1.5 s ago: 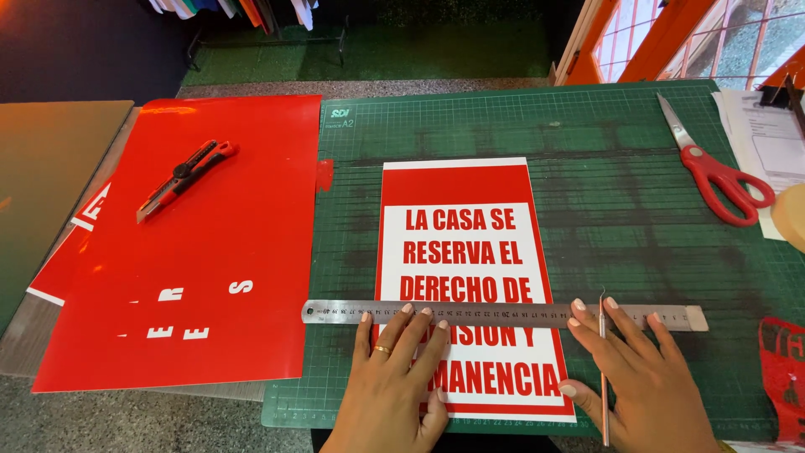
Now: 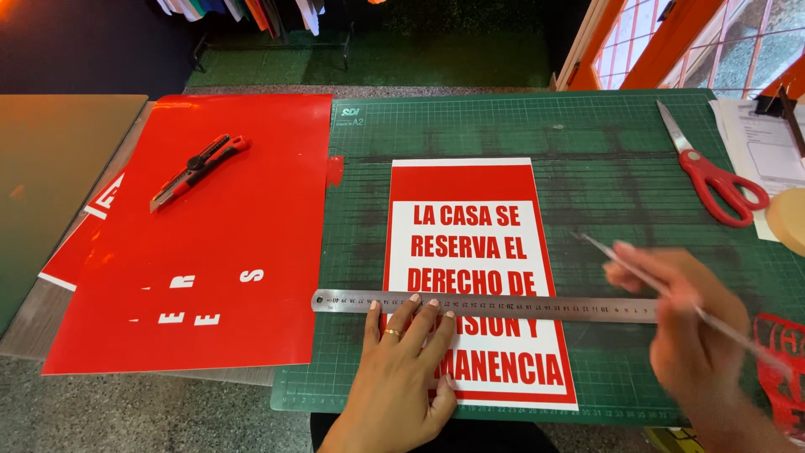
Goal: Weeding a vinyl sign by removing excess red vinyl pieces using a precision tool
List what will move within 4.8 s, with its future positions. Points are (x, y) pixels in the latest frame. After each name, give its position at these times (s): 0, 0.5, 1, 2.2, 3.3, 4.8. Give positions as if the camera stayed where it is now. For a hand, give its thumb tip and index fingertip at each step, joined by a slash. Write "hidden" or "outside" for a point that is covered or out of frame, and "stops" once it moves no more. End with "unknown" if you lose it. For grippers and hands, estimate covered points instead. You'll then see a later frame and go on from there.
thin metal weeding pick: (686, 306) (522, 208) (531, 218) (493, 258) stops
left hand: (448, 380)/(453, 319) (452, 380)/(454, 316) (402, 325)/(425, 304) (418, 293)/(408, 270) (419, 290)/(417, 253) (419, 290)/(409, 276)
right hand: (673, 300)/(619, 250) (495, 192)/(490, 183) (502, 198)/(497, 195) (460, 271)/(463, 264) stops

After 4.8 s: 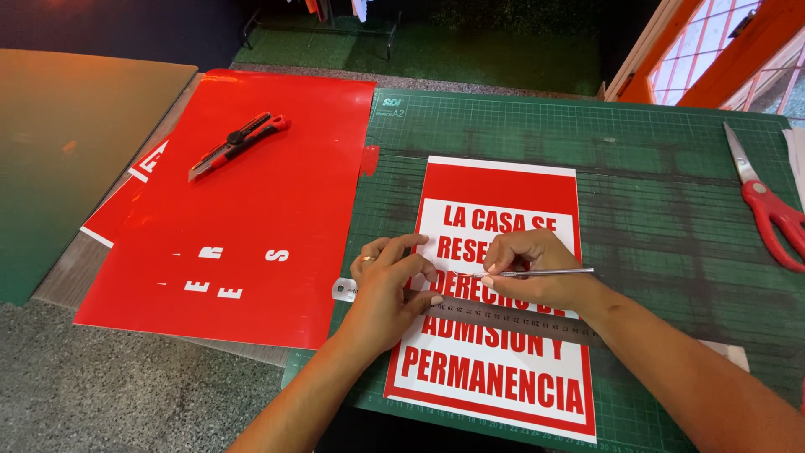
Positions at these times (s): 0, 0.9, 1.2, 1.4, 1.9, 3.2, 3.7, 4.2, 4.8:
left hand: (440, 297)/(432, 282) (440, 296)/(448, 284) (438, 297)/(449, 284) (438, 297)/(449, 285) (438, 296)/(449, 286) (439, 298)/(438, 276) (439, 299)/(442, 274) (440, 299)/(438, 262) (425, 295)/(427, 270)

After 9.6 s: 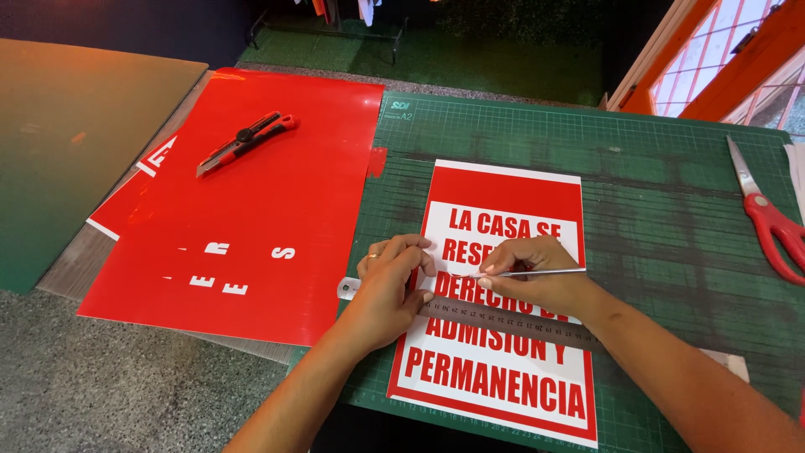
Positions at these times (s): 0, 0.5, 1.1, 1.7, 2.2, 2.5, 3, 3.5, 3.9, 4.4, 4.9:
left hand: (425, 298)/(429, 278) (427, 298)/(436, 283) (427, 296)/(444, 283) (426, 296)/(444, 286) (427, 298)/(424, 271) stops
right hand: (485, 283)/(487, 280) (484, 284)/(486, 281) (484, 284)/(487, 281) (486, 278)/(489, 273) (485, 285)/(487, 278) (482, 294)/(482, 289) (482, 295)/(483, 289) (478, 299)/(480, 289) (479, 301)/(481, 292) (480, 300)/(481, 290) (481, 294)/(481, 286)

